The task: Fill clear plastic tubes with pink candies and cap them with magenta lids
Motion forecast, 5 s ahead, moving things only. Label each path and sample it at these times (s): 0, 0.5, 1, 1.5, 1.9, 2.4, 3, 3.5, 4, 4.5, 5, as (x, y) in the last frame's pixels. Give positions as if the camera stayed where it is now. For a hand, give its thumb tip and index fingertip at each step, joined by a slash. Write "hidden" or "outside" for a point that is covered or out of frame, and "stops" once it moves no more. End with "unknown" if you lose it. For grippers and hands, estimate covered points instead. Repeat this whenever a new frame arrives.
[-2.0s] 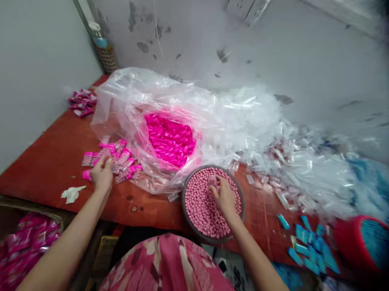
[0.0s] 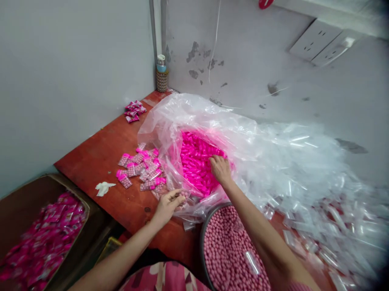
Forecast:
clear plastic tube: (182, 195) (181, 185) (203, 200) (218, 221) (213, 227) (210, 213) (214, 233) (202, 205) hidden hidden hidden
magenta lid: hidden (204, 168) (223, 202) (230, 221) (222, 228) (228, 221) (224, 234) (209, 202) hidden hidden hidden
tube with magenta lid: hidden hidden hidden hidden hidden hidden hidden hidden hidden outside (216, 271)
left hand: (184, 197)/(185, 191) (183, 186)/(184, 180) (204, 198)/(205, 192) (221, 225)/(225, 216) (219, 230)/(225, 222) (216, 216)/(217, 207) (219, 233)/(224, 223) (201, 204)/(201, 194) unknown
right hand: (212, 163)/(210, 159) (202, 166)/(203, 164) (223, 209)/(222, 196) (233, 229)/(227, 214) (224, 236)/(218, 221) (247, 236)/(240, 221) (227, 228)/(224, 229) (246, 210)/(232, 206) (258, 262)/(258, 255) outside/(228, 285) (224, 276)/(213, 264)

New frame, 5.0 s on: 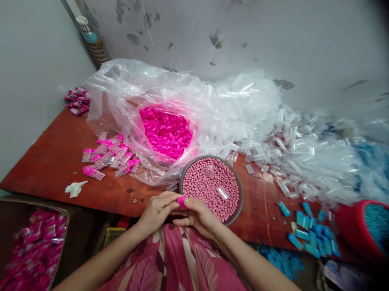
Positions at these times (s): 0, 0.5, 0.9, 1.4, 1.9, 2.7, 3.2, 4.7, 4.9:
tube with magenta lid: (181, 203) (113, 158) hidden hidden hidden hidden hidden hidden hidden
clear plastic tube: hidden (210, 174) (204, 182) (160, 168) (155, 160) (171, 184) (173, 186) (127, 155) hidden
magenta lid: hidden hidden hidden hidden (166, 135) (178, 181) (186, 185) (127, 150) hidden
clear plastic tube: (210, 171) (210, 171) (210, 171) (210, 171) (210, 171) hidden hidden (212, 172) (209, 179)
left hand: (177, 203)/(184, 199) (121, 160)/(118, 152) (201, 189)/(203, 175) (161, 168)/(165, 163) (154, 161)/(157, 156) (173, 186)/(179, 180) (175, 187)/(181, 178) (139, 157)/(138, 150) (190, 179)/(191, 167)
right hand: (186, 203)/(179, 200) (213, 173)/(212, 173) (212, 181)/(213, 185) (178, 134)/(175, 132) (166, 138)/(163, 133) (180, 188)/(174, 180) (201, 187)/(194, 177) (210, 169)/(210, 165) (214, 176)/(214, 171)

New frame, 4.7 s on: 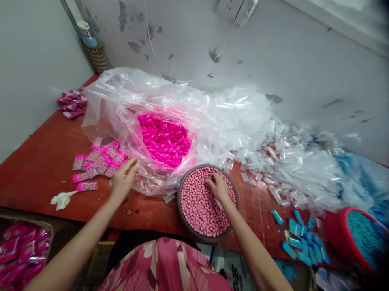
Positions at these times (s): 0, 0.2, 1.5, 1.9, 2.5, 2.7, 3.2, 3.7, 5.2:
clear plastic tube: (210, 181) (208, 189) (157, 178) (158, 171) (171, 181) (175, 185) (179, 190) (170, 187) hidden
magenta lid: hidden hidden hidden (180, 143) (173, 175) (178, 182) (182, 189) (170, 176) hidden
left hand: (138, 167)/(137, 159) (191, 191)/(192, 178) (154, 178)/(159, 175) (154, 172)/(160, 171) (172, 183)/(176, 180) (176, 188)/(179, 186) (181, 196)/(179, 204) (167, 182)/(171, 178) (216, 203)/(219, 198)
right hand: (209, 179)/(209, 175) (214, 186)/(213, 181) (172, 138)/(175, 134) (180, 144)/(181, 143) (176, 179)/(173, 173) (182, 186)/(179, 182) (184, 197)/(176, 180) (168, 196)/(171, 172) (217, 205)/(211, 198)

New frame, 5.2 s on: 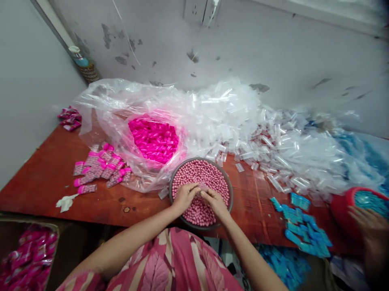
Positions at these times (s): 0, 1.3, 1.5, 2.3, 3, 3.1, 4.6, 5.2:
clear plastic tube: (204, 189) (201, 185) (199, 186) (190, 182) (143, 168) (142, 167) hidden (170, 176)
magenta lid: hidden hidden hidden hidden hidden hidden (167, 173) (163, 165)
left hand: (200, 190)/(204, 186) (197, 186)/(201, 184) (196, 187)/(200, 186) (179, 178)/(184, 180) (124, 161)/(136, 160) (122, 161)/(135, 160) unknown
right hand: (203, 192)/(199, 187) (204, 188)/(202, 178) (201, 191)/(196, 184) (190, 179)/(192, 179) (152, 139)/(154, 143) (154, 139)/(155, 141) (170, 181)/(157, 163) (160, 180)/(164, 160)

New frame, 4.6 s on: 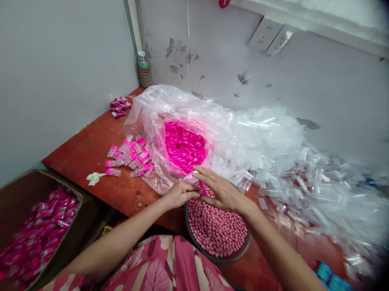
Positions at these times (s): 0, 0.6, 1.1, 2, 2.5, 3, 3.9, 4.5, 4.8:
clear plastic tube: hidden (193, 188) (167, 170) hidden hidden hidden hidden hidden hidden
magenta lid: (202, 188) (195, 177) (169, 166) hidden hidden hidden hidden hidden hidden
clear plastic tube: (177, 201) (177, 201) (177, 201) (179, 201) (225, 205) (213, 203) (185, 189) (176, 180) (180, 170)
right hand: (202, 197)/(195, 175) (188, 191)/(197, 173) (184, 190)/(194, 172) (189, 210)/(188, 200) (226, 205)/(222, 205) (216, 210)/(216, 204) (203, 158)/(201, 157) (201, 141)/(202, 141) (198, 150)/(197, 148)

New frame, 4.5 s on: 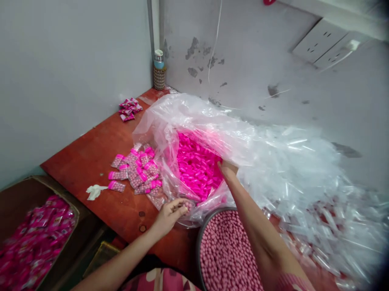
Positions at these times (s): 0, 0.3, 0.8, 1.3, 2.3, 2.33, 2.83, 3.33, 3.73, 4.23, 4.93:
clear plastic tube: (188, 207) (196, 202) (233, 247) (240, 262) (240, 272) (241, 272) (244, 276) (238, 267) (215, 239) (172, 196) hidden
magenta lid: hidden (226, 172) (240, 214) (239, 234) (244, 257) (244, 258) (249, 274) (234, 239) (216, 219) (175, 191) hidden
clear plastic tube: hidden hidden hidden hidden hidden hidden hidden hidden (302, 250) (276, 220) outside
left hand: (187, 207)/(190, 203) (196, 202)/(198, 196) (229, 239)/(229, 229) (238, 253)/(237, 243) (238, 264)/(241, 258) (239, 265)/(241, 260) (242, 272)/(244, 268) (236, 253)/(236, 244) (216, 228)/(213, 220) (174, 194)/(169, 184) outside/(266, 268)
right hand: (219, 160)/(220, 159) (222, 180)/(220, 176) (239, 229)/(233, 216) (243, 256)/(238, 237) (246, 276)/(247, 268) (246, 276)/(247, 269) (248, 286)/(241, 255) (226, 258)/(239, 233) (222, 249)/(241, 223) (265, 221)/(267, 225) (268, 277)/(264, 266)

